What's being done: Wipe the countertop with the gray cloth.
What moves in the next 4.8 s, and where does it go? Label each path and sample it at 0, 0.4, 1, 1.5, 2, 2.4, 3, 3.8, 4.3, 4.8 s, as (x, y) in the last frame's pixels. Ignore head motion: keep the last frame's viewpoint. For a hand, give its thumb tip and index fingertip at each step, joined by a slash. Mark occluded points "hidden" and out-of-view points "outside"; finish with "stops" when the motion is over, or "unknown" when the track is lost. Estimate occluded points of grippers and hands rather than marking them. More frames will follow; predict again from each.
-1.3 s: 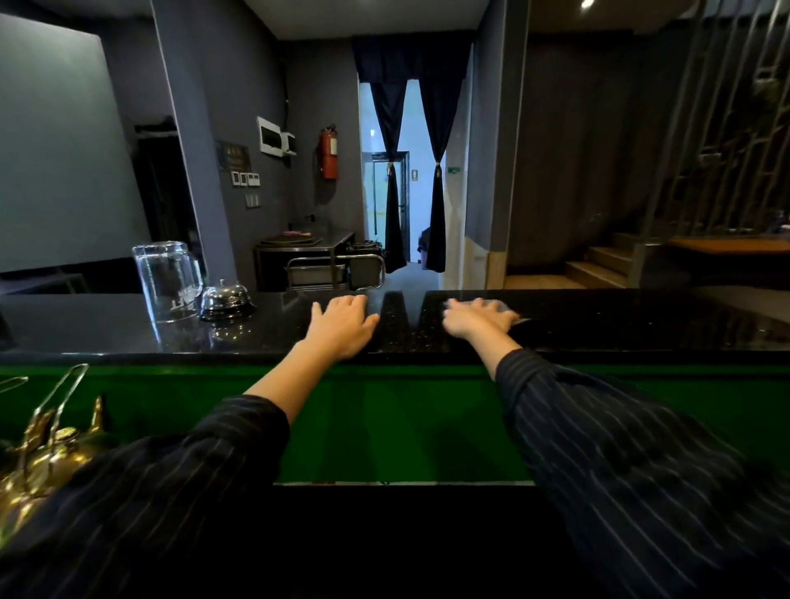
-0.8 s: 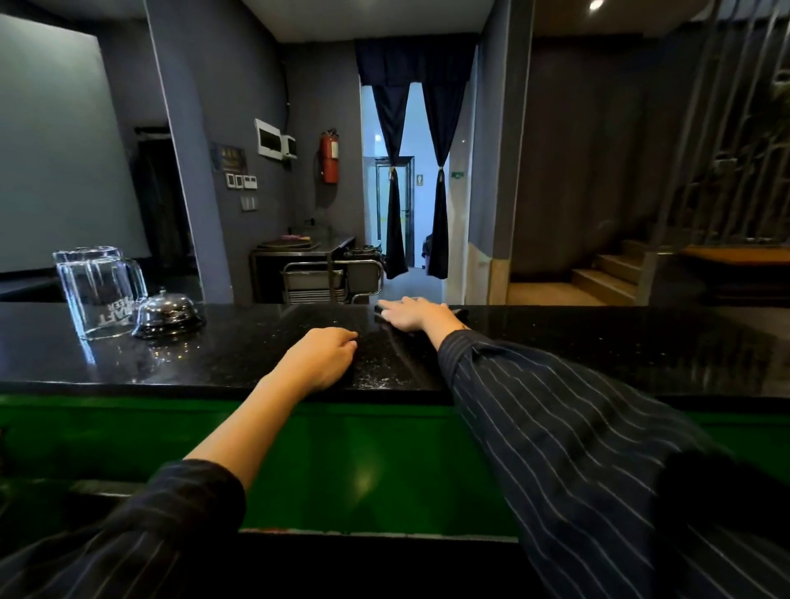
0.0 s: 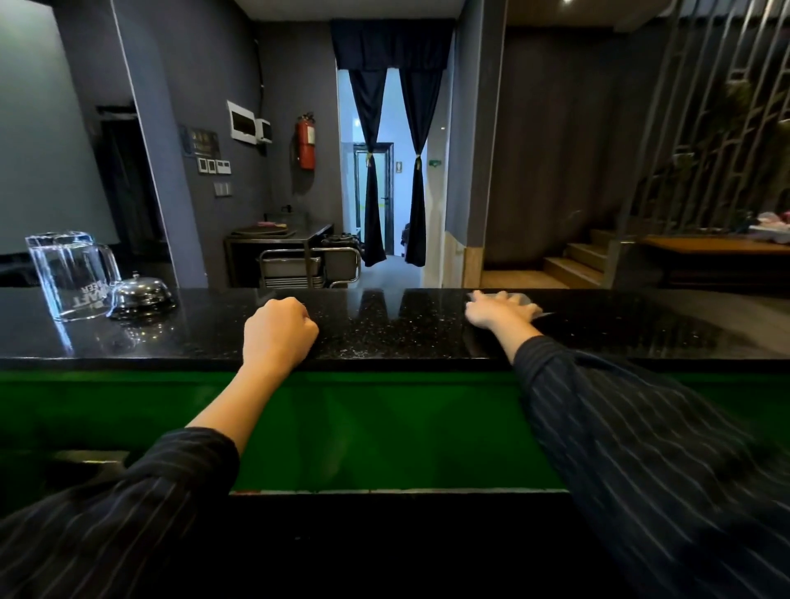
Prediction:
gray cloth: (510, 305) (326, 318) (587, 332) (319, 325) (467, 329) (654, 326) (690, 357) (465, 435) (213, 439) (62, 369)
left hand: (296, 322)/(304, 326) (263, 392)/(284, 349) (236, 418)/(255, 347) (237, 400)/(260, 343) (407, 364)/(418, 343) (562, 340)/(552, 338) (568, 362)/(583, 361) (448, 382)/(457, 381) (182, 382)/(189, 395) (37, 387)/(25, 368)
right hand: (469, 306)/(481, 296) (286, 329)/(282, 315) (547, 329)/(548, 315) (278, 338)/(273, 324) (420, 335)/(407, 322) (615, 320)/(597, 308) (641, 345)/(646, 338) (476, 436)/(471, 367) (247, 408)/(240, 365) (83, 356)/(94, 341)

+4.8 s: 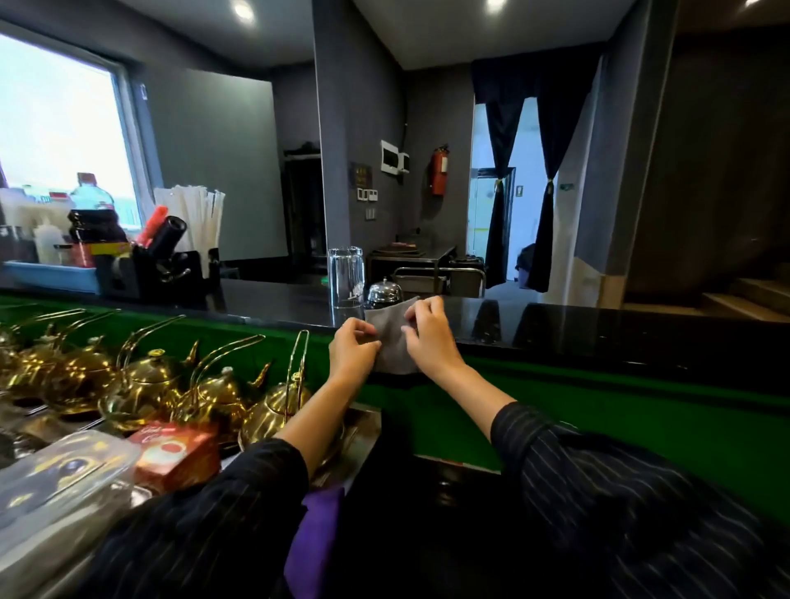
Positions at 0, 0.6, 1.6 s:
gray cloth: (391, 336) (363, 314) (372, 316)
left hand: (377, 345)/(374, 332) (341, 313)/(357, 303) (357, 310)/(355, 321)
right hand: (404, 329)/(408, 320) (374, 321)/(380, 318) (377, 318)/(386, 311)

